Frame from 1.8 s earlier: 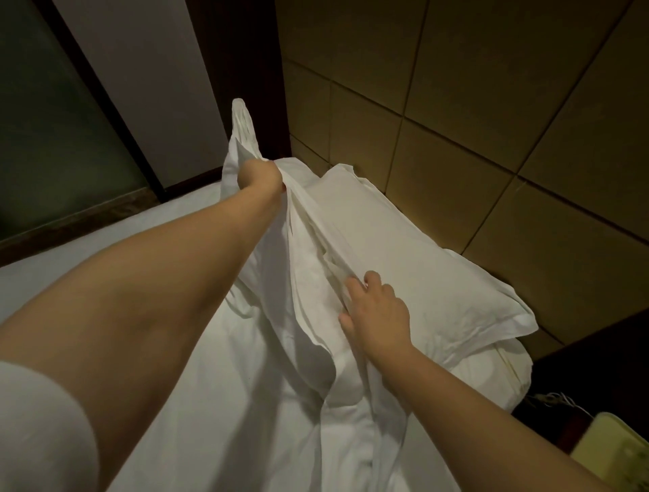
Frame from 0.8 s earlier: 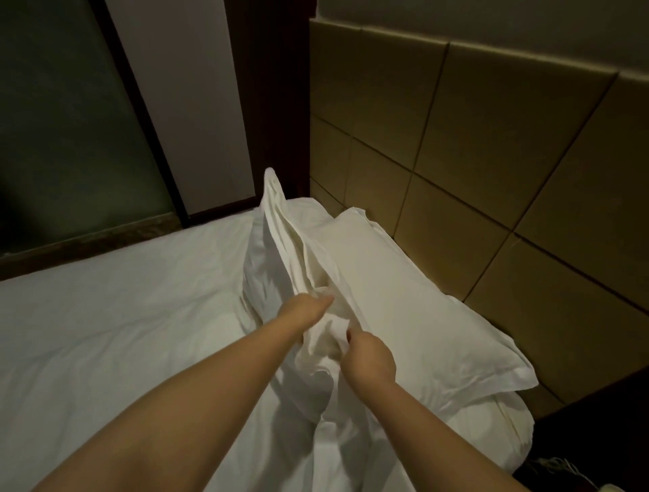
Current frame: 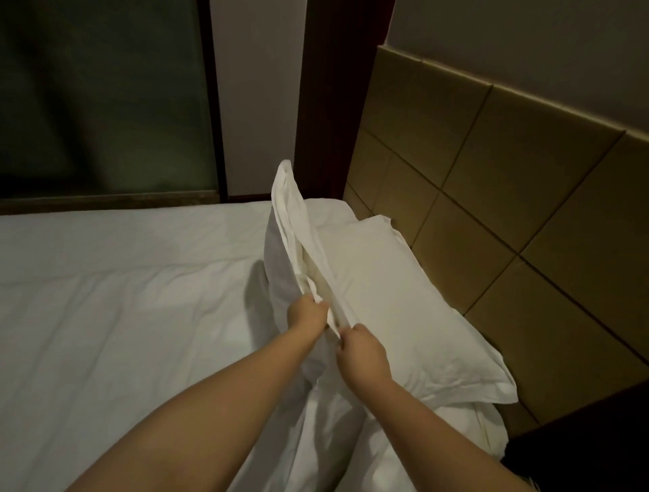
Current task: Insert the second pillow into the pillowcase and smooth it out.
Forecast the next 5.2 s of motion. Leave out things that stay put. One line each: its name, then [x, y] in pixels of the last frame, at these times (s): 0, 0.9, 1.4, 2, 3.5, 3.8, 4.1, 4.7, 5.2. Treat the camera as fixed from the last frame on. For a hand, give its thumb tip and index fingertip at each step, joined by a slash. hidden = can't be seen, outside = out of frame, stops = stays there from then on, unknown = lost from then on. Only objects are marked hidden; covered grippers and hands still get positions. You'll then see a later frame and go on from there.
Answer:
white duvet in its cover: [233, 355] [272, 374] [331, 340] [313, 313] [313, 313] [313, 313] [313, 313] [310, 344] [327, 330]
left hand: [321, 301]/[319, 305] [383, 265]/[384, 271] [447, 223]/[451, 233] [446, 331]/[436, 309] outside outside/[530, 474] [493, 477]/[510, 450] [489, 471]/[487, 444] outside/[515, 488]
right hand: [340, 335]/[339, 333] [381, 324]/[398, 297] [460, 288]/[463, 261] [437, 365]/[455, 337] outside outside outside/[519, 481] [482, 487]/[513, 464] outside

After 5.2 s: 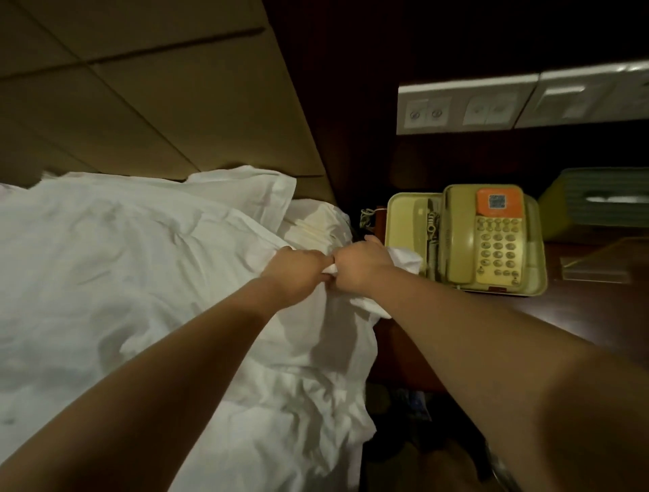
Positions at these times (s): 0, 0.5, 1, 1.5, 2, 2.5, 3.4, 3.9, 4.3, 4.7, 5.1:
white duvet in its cover: [167, 320] [225, 293] [174, 307] outside outside outside outside outside outside hidden hidden
left hand: [331, 268]/[329, 260] [301, 132]/[301, 129] [306, 229]/[290, 191] outside unknown
right hand: [330, 272]/[335, 267] [331, 125]/[332, 114] [389, 197]/[365, 139] outside unknown

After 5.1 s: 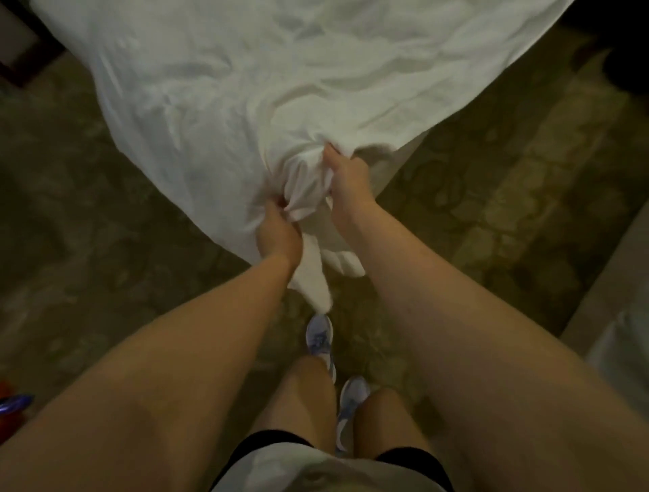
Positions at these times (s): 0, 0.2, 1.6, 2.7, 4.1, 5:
white duvet in its cover: [299, 81] outside outside outside outside outside
left hand: [287, 202]/[288, 198] [261, 164]/[272, 172] outside outside outside outside
right hand: [323, 152]/[320, 155] [307, 77]/[309, 82] outside outside outside outside

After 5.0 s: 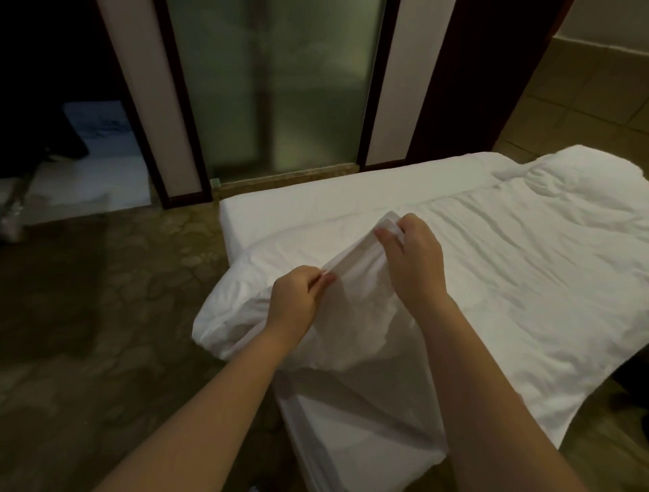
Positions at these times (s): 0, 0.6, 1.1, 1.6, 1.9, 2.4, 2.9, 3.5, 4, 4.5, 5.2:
white duvet in its cover: [472, 269] [414, 330] [402, 327] [483, 281] [561, 284] outside outside outside outside outside outside
right hand: [382, 219]/[390, 236] [240, 398]/[250, 420] [271, 363]/[282, 385] [468, 275]/[464, 298] outside outside outside outside outside outside outside

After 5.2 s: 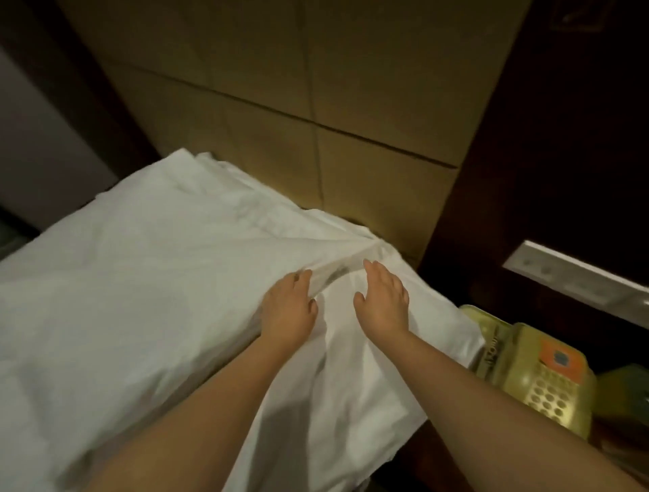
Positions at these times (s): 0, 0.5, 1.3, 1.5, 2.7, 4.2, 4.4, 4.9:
white duvet in its cover: [208, 314] [189, 347] [172, 359] [147, 379] [206, 352] [206, 352] [206, 352] outside
left hand: [310, 298]/[306, 270] [191, 327]/[190, 280] outside outside outside outside outside outside
right hand: [359, 287]/[368, 255] [185, 272]/[214, 261] [101, 272]/[107, 234] [29, 348]/[17, 252] [84, 231]/[56, 193] outside outside outside

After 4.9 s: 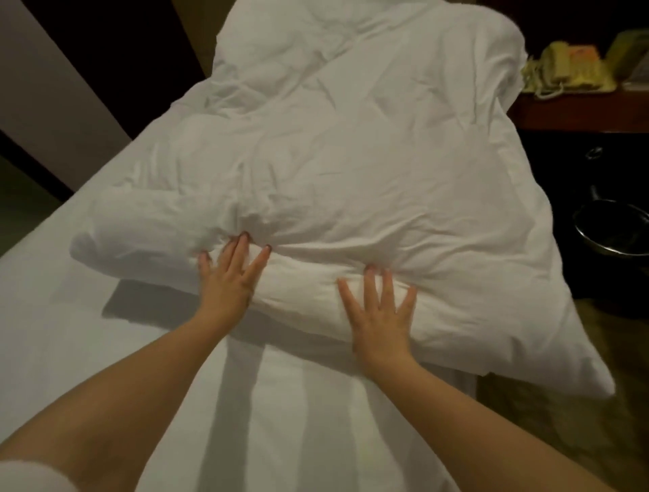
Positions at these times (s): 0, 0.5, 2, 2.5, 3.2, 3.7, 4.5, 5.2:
white duvet in its cover: [350, 178] [305, 193] [162, 436] [252, 389] [288, 223] stops
left hand: [250, 290]/[266, 243] [208, 266]/[205, 222] outside outside/[48, 460] [564, 291]/[562, 217] outside [614, 6]/outside [532, 84]/[523, 75]
right hand: [359, 355]/[343, 286] [349, 303]/[349, 253] outside/[228, 490] outside [602, 321]/[619, 217] outside outside [532, 94]/[537, 90]

